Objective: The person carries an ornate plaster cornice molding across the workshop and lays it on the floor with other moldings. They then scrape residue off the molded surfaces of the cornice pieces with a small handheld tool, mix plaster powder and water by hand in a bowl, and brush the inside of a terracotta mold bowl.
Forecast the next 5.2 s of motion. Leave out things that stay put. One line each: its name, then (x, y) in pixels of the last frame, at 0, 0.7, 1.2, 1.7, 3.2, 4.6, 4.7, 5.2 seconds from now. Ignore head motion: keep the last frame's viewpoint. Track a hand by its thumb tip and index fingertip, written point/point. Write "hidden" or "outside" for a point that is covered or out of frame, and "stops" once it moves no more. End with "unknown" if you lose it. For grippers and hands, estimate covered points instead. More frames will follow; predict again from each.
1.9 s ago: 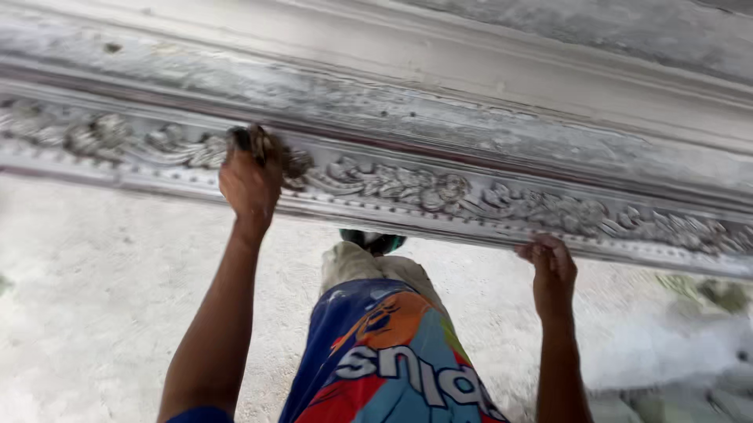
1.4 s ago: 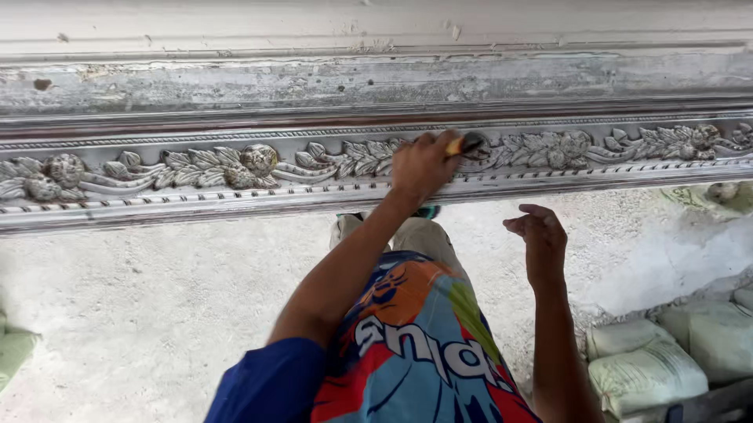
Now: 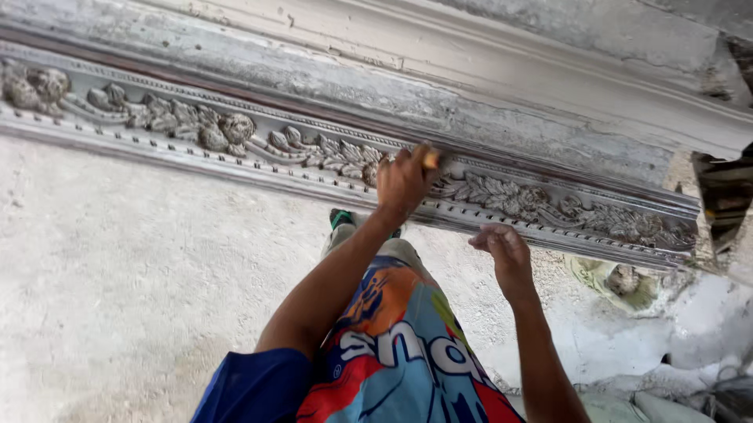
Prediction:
wide paintbrush with orange and black handle: (431, 161) (347, 138) (467, 185) (521, 192) (699, 249) (258, 86) (195, 74) outside
left hand: (417, 166)/(415, 147) (354, 144)/(356, 127) (469, 189)/(450, 197) (520, 187)/(514, 178) (680, 240)/(679, 235) (279, 100)/(265, 71) (228, 88)/(212, 60) outside
right hand: (495, 235)/(486, 229) (558, 304)/(556, 293) (628, 291)/(625, 282) (659, 284)/(652, 275) (660, 324)/(653, 315) (378, 175)/(369, 173) (332, 161)/(325, 160) (45, 69)/(47, 74)

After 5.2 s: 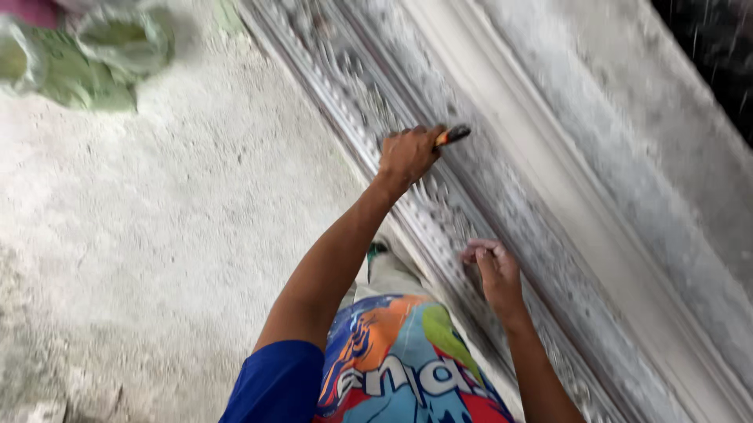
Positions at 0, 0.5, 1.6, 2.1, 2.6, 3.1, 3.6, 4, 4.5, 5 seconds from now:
wide paintbrush with orange and black handle: (441, 140) (354, 51) outside stops
left hand: (439, 148)/(443, 126) (356, 60)/(364, 41) outside outside outside outside outside outside outside outside
right hand: (481, 250)/(471, 244) (420, 164)/(417, 161) outside outside outside outside outside outside outside outside

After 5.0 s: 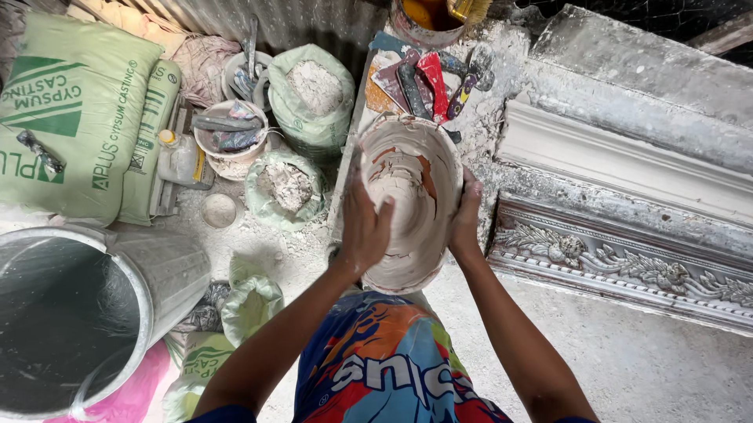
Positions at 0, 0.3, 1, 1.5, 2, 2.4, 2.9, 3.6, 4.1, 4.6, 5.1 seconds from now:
plaster-coated terracotta-colored mixing bowl: (406, 202) (412, 193) (409, 203) (422, 218) (421, 224) (419, 235) (445, 241) (415, 204) (409, 209) (409, 217) (418, 222)
putty knife with dark purple and yellow handle: (469, 82) (469, 82) (469, 82) (469, 82) (469, 82) (469, 82) (485, 76) hidden hidden hidden (431, 197)
left hand: (389, 200)/(356, 167) (424, 226)/(389, 187) (335, 136)/(339, 136) (403, 236)/(397, 192) (368, 137)/(376, 144) (419, 89)/(414, 90) (476, 101)/(485, 77) (424, 225)/(423, 220) (413, 231)/(412, 222) (405, 236)/(402, 231) (433, 241)/(432, 243)
right hand: (476, 185)/(459, 166) (441, 161)/(464, 155) (493, 224)/(474, 202) (493, 179)/(478, 177) (486, 189)/(489, 195) (483, 227)/(485, 214) (518, 249)/(512, 236) (462, 153)/(445, 140) (446, 154)/(430, 141) (434, 161)/(417, 150) (459, 175)/(448, 160)

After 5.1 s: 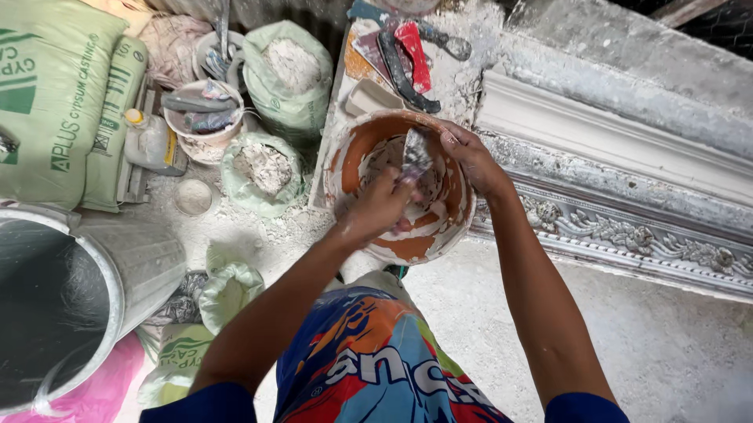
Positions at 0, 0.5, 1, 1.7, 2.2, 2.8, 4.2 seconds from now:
plaster-coated terracotta-colored mixing bowl: (400, 188) (388, 190) (379, 180) (394, 192) (391, 187) (391, 188) (408, 180)
putty knife with dark purple and yellow handle: (413, 159) (400, 246) (412, 246) hidden hidden hidden (431, 214)
left hand: (415, 203)/(415, 208) (414, 275)/(410, 262) (378, 282)/(378, 262) (370, 261)/(375, 245) (368, 253)/(366, 250) (327, 224)/(344, 198) (416, 232)/(412, 229)
right hand: (440, 137)/(429, 123) (432, 151)/(425, 133) (428, 138)/(422, 122) (400, 192)/(382, 153) (383, 178)/(368, 143) (375, 175)/(363, 142) (432, 144)/(420, 118)

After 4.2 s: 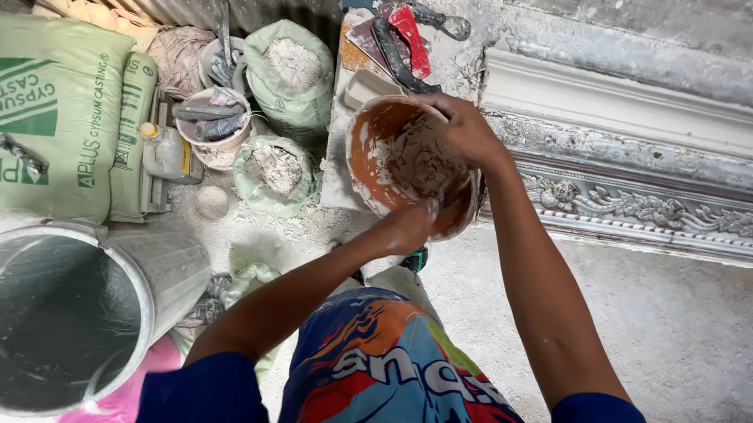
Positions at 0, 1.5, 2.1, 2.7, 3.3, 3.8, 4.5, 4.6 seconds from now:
plaster-coated terracotta-colored mixing bowl: (412, 167) (414, 171) (415, 159) (414, 146) (407, 179) (413, 183) (408, 182) (405, 183)
left hand: (424, 220)/(421, 217) (417, 161)/(408, 159) (404, 139)/(396, 142) (417, 173)/(416, 157) (448, 173)/(437, 184) (450, 178)/(443, 191) (444, 183)/(444, 200) (437, 179)/(437, 188)
right hand: (433, 128)/(419, 102) (434, 129)/(404, 98) (420, 113)/(410, 96) (470, 147)/(478, 121) (455, 160)/(454, 114) (464, 164)/(452, 107) (451, 160)/(428, 123) (448, 156)/(427, 119)

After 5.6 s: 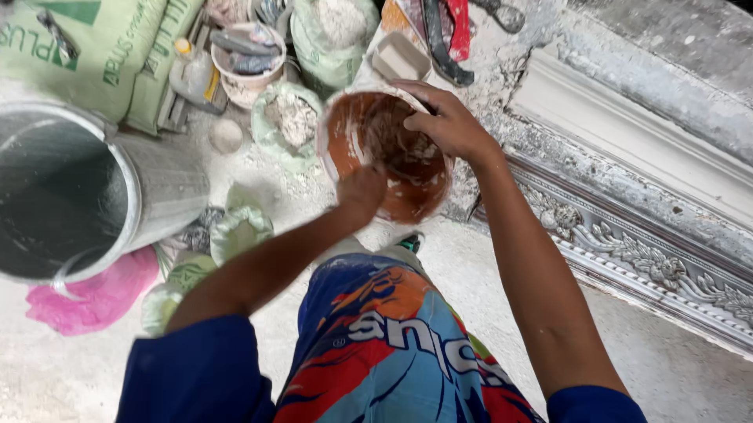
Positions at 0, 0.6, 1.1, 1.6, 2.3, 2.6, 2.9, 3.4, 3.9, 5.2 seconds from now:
plaster-coated terracotta-colored mixing bowl: (386, 154) (381, 144) (381, 142) (380, 136) (381, 140) (388, 136) (385, 132) (427, 136) (465, 154) (459, 150)
putty knife with dark purple and yellow handle: (379, 162) (372, 151) (401, 192) (365, 125) (354, 168) (374, 186) (314, 125) (308, 111) (364, 118) (295, 161)
left hand: (380, 180)/(374, 169) (364, 172)/(361, 171) (375, 177)/(375, 175) (363, 159)/(359, 154) (332, 187)/(333, 189) (338, 190)/(337, 179) (303, 137)/(303, 130) (300, 121)/(299, 112) (350, 95)/(351, 94) (300, 172)/(298, 161)
right hand: (411, 127)/(393, 81) (413, 112)/(397, 67) (405, 112)/(395, 66) (406, 106)/(399, 69) (405, 113)/(387, 69) (426, 103)/(410, 62) (428, 106)/(413, 64) (488, 128)/(491, 85) (509, 195)/(539, 161) (505, 179)/(492, 165)

